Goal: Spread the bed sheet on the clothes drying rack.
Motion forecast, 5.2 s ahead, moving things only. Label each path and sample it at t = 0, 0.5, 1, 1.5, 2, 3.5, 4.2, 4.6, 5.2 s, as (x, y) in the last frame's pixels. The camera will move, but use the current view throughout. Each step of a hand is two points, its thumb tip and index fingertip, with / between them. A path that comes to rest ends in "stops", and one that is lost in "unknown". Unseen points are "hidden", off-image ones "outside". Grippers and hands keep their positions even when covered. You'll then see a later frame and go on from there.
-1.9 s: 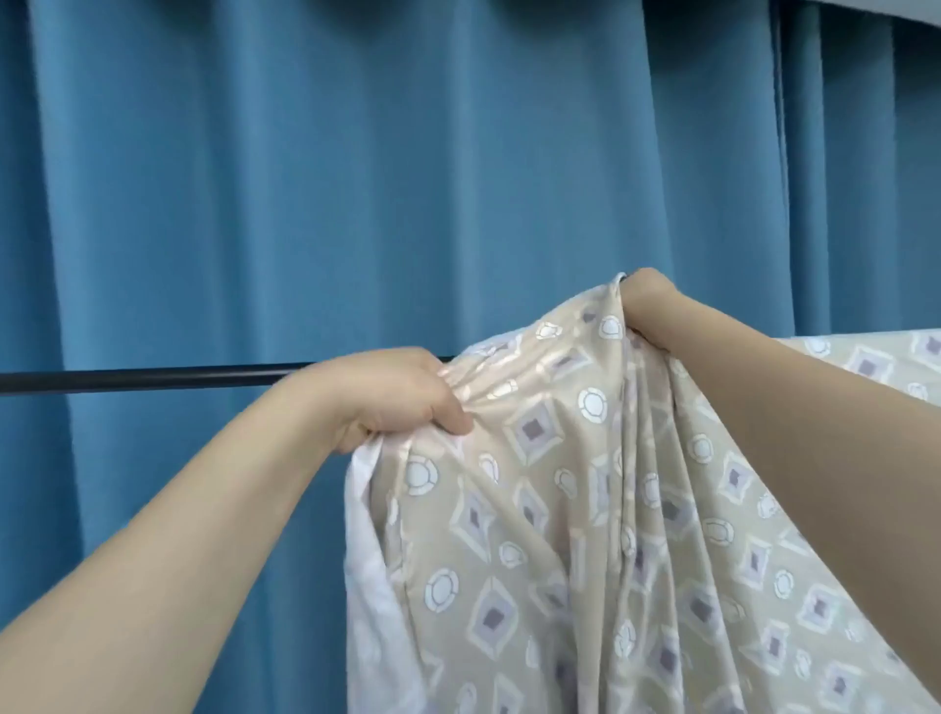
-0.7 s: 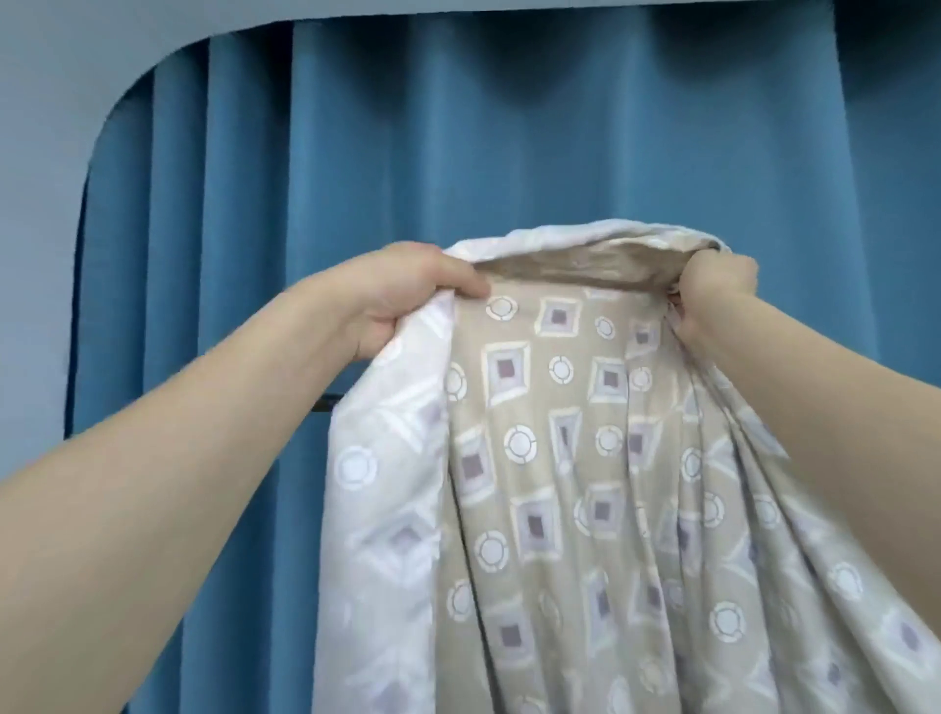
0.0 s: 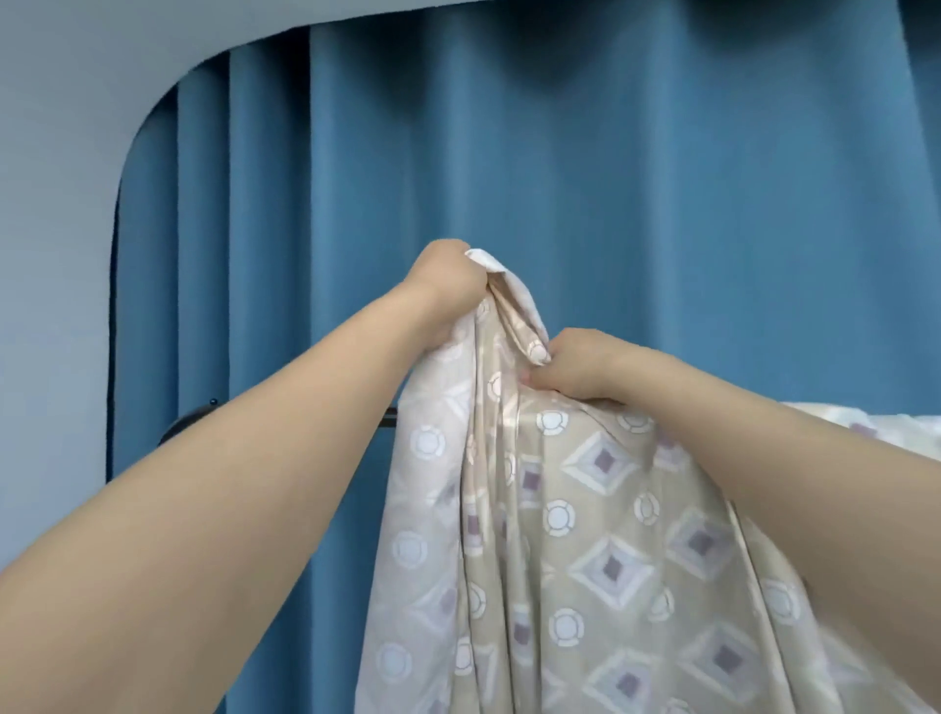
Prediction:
beige patterned bed sheet: (603, 537) (530, 539) (437, 445) (414, 520) (390, 546) (248, 624) (231, 661) (119, 623) (267, 477)
left hand: (462, 279)/(484, 282) (331, 476)/(321, 490) (184, 182)/(192, 144) unknown
right hand: (514, 375)/(547, 383) (499, 324)/(477, 327) (477, 253)/(492, 233) (500, 448)/(512, 462) (321, 426)/(366, 461) (298, 393)/(317, 424) (260, 405)/(320, 408) (156, 512)/(219, 470) (255, 236)/(279, 258)

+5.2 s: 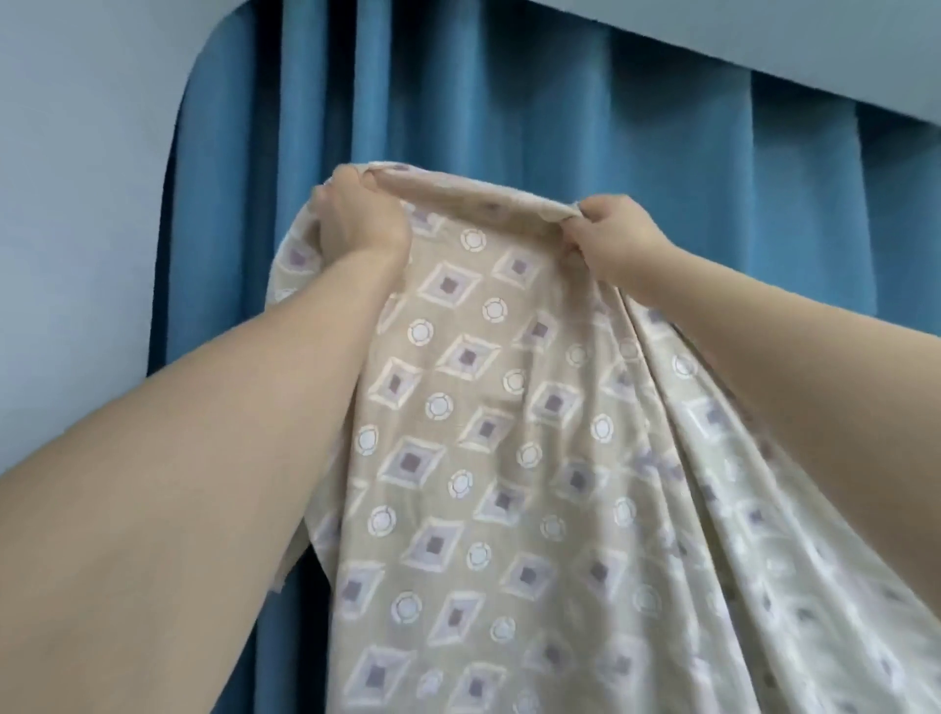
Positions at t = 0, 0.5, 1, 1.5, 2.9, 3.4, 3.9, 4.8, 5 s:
beige patterned bed sheet: (566, 464) (592, 596) (618, 649) (590, 617) (587, 648) (564, 660) (603, 631) (648, 588) (609, 551)
left hand: (347, 171)/(357, 173) (410, 394)/(407, 435) (434, 640)/(409, 670) (382, 285)/(409, 320) (417, 551)/(373, 561) (305, 610)/(301, 569) (369, 405)/(384, 418) (428, 267)/(447, 268) (394, 249)/(416, 239)
right hand: (574, 219)/(576, 244) (526, 381)/(523, 414) (536, 373)/(555, 413) (511, 417)/(541, 391) (524, 372)/(550, 409) (528, 371)/(557, 412) (540, 430)/(593, 425) (576, 479)/(596, 521) (656, 380)/(638, 387)

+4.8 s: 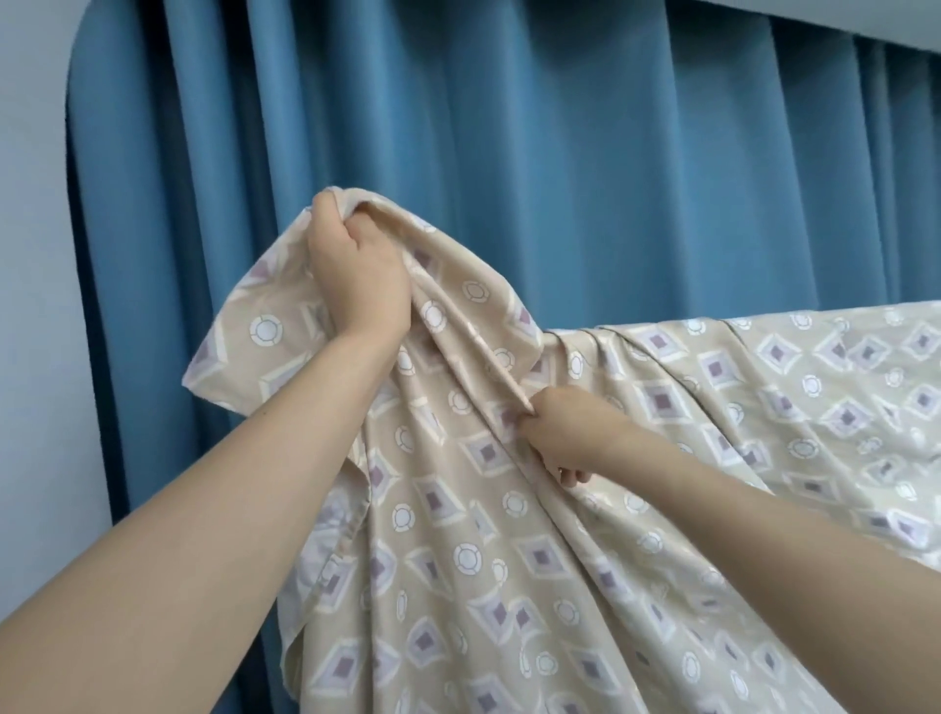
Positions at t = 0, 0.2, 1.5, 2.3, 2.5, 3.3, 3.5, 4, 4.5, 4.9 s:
beige patterned bed sheet: (588, 493) (554, 468) (719, 499) (759, 404) (726, 364) (726, 417) (733, 425) (787, 438) (923, 421) (929, 430)
left hand: (345, 229)/(361, 227) (308, 215)/(329, 202) (648, 360)/(603, 341) (651, 274)/(675, 263) (618, 204)/(618, 195) (671, 351)/(671, 357) (659, 307)/(653, 321) (752, 297)/(720, 335) outside/(930, 333) (890, 393)/(893, 424)
right hand: (522, 412)/(545, 447) (583, 309)/(569, 319) (770, 366)/(809, 328) (808, 222)/(795, 230) (782, 185)/(770, 195) (758, 328)/(753, 345) (770, 332)/(762, 348) (801, 282)/(806, 313) (916, 316)/outside outside

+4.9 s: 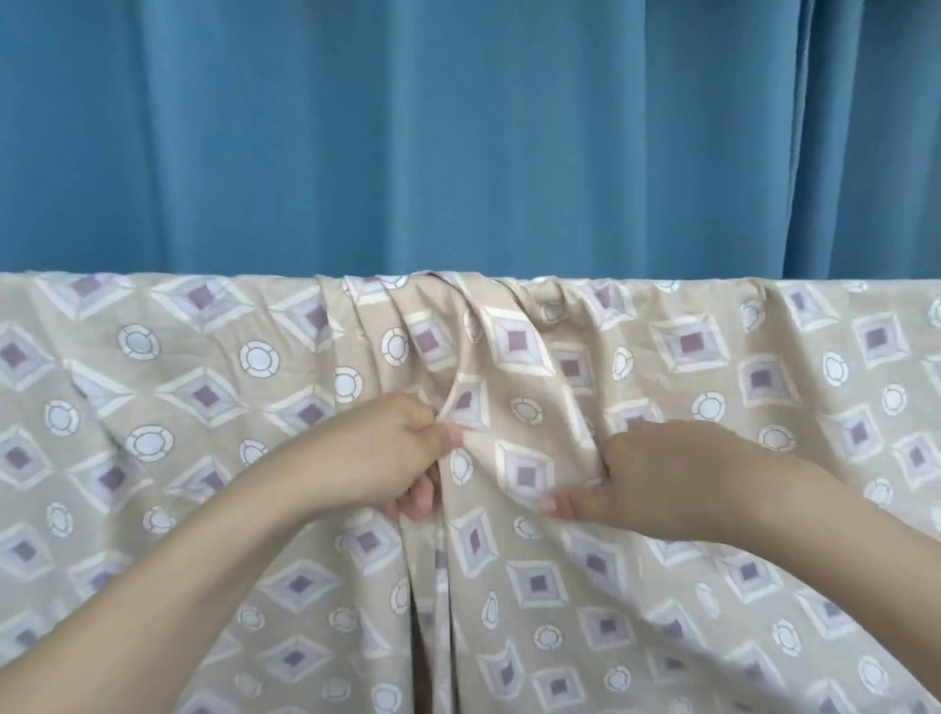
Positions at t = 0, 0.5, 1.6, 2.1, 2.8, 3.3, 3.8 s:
beige patterned bed sheet: (478, 493) (512, 387) (662, 489) (749, 476) (802, 403) (881, 443) (921, 457)
left hand: (459, 425)/(439, 474) outside/(443, 43) (784, 321)/(718, 271) (764, 289)/(821, 264) (746, 145)/(749, 136) outside outside
right hand: (535, 483)/(630, 504) (647, 62)/(647, 108) outside (831, 462)/(852, 479) outside outside outside

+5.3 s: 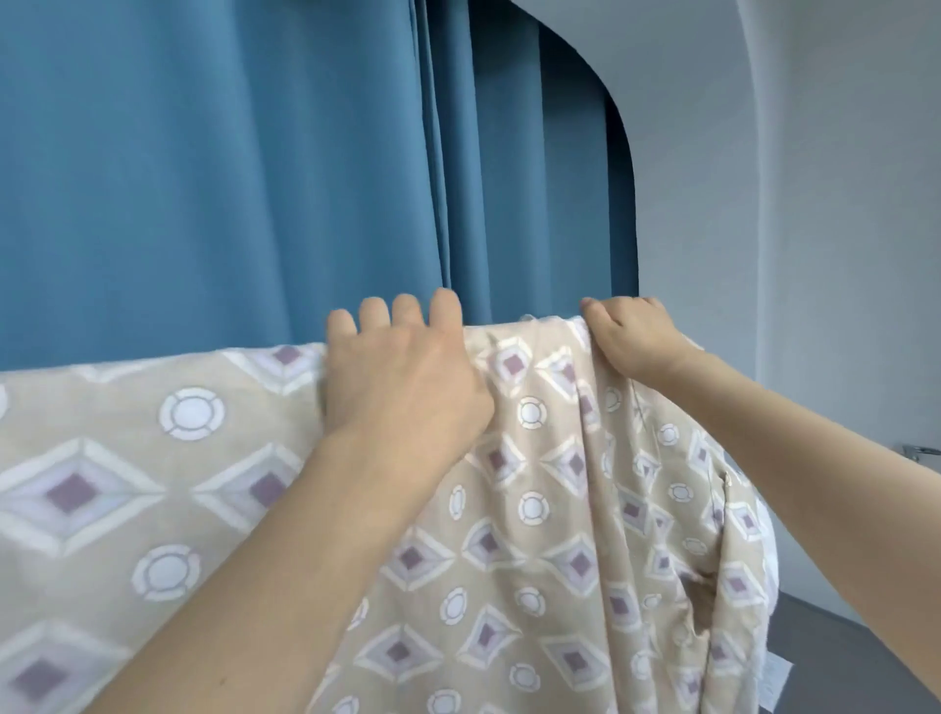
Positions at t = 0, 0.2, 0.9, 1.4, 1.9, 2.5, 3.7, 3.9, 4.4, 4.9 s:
beige patterned bed sheet: (426, 523) (338, 559) outside outside outside (129, 583) outside outside hidden hidden
left hand: (459, 346)/(440, 333) (324, 366)/(307, 363) (12, 523)/outside (98, 611)/(40, 571) (274, 565)/(218, 546) (26, 134)/(71, 175) outside outside unknown
right hand: (597, 301)/(610, 328) (591, 302)/(597, 335) (382, 293)/(429, 360) (391, 289)/(431, 364) (385, 292)/(422, 369) (367, 274)/(391, 341) outside outside unknown

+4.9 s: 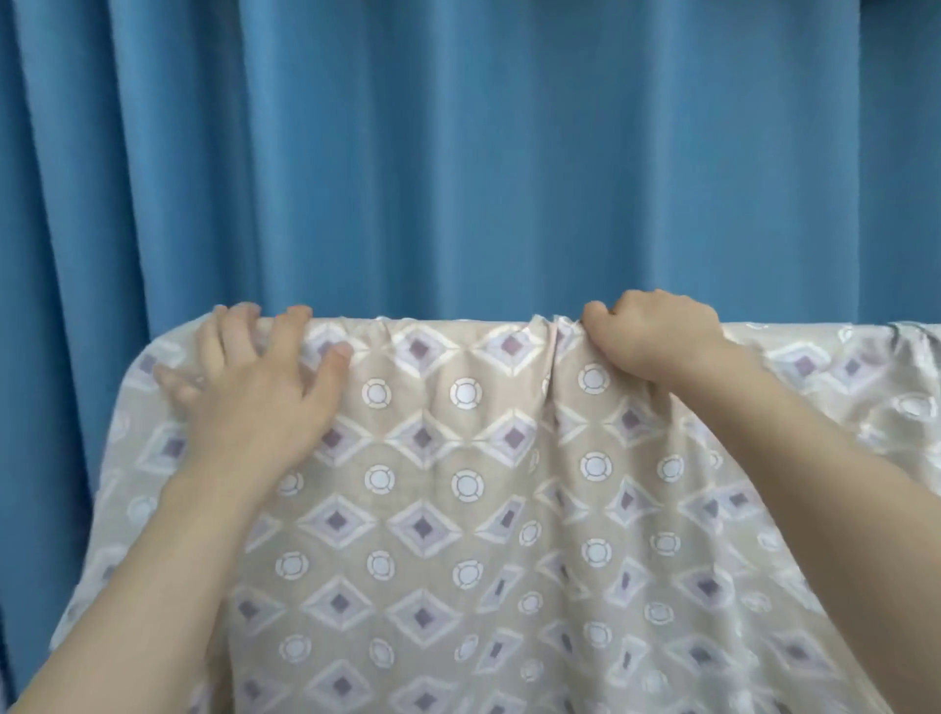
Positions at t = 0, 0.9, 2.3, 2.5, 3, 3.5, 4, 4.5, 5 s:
beige patterned bed sheet: (507, 515) (318, 600) (277, 488) (250, 543) (219, 571) (239, 579) (358, 544) (402, 516) (460, 544)
left hand: (341, 345)/(308, 322) (127, 470)/(65, 426) (113, 328)/(114, 356) (92, 402)/(105, 456) outside (77, 356)/(100, 375) (255, 291)/(237, 336) (258, 289)/(242, 337) (369, 306)/(349, 328)
right hand: (603, 296)/(625, 337) (204, 494)/(266, 522) (190, 314)/(240, 340) (194, 303)/(232, 341) (95, 318)/(174, 341) (227, 311)/(287, 335) (405, 319)/(433, 357) (443, 288)/(465, 298) (606, 313)/(623, 336)

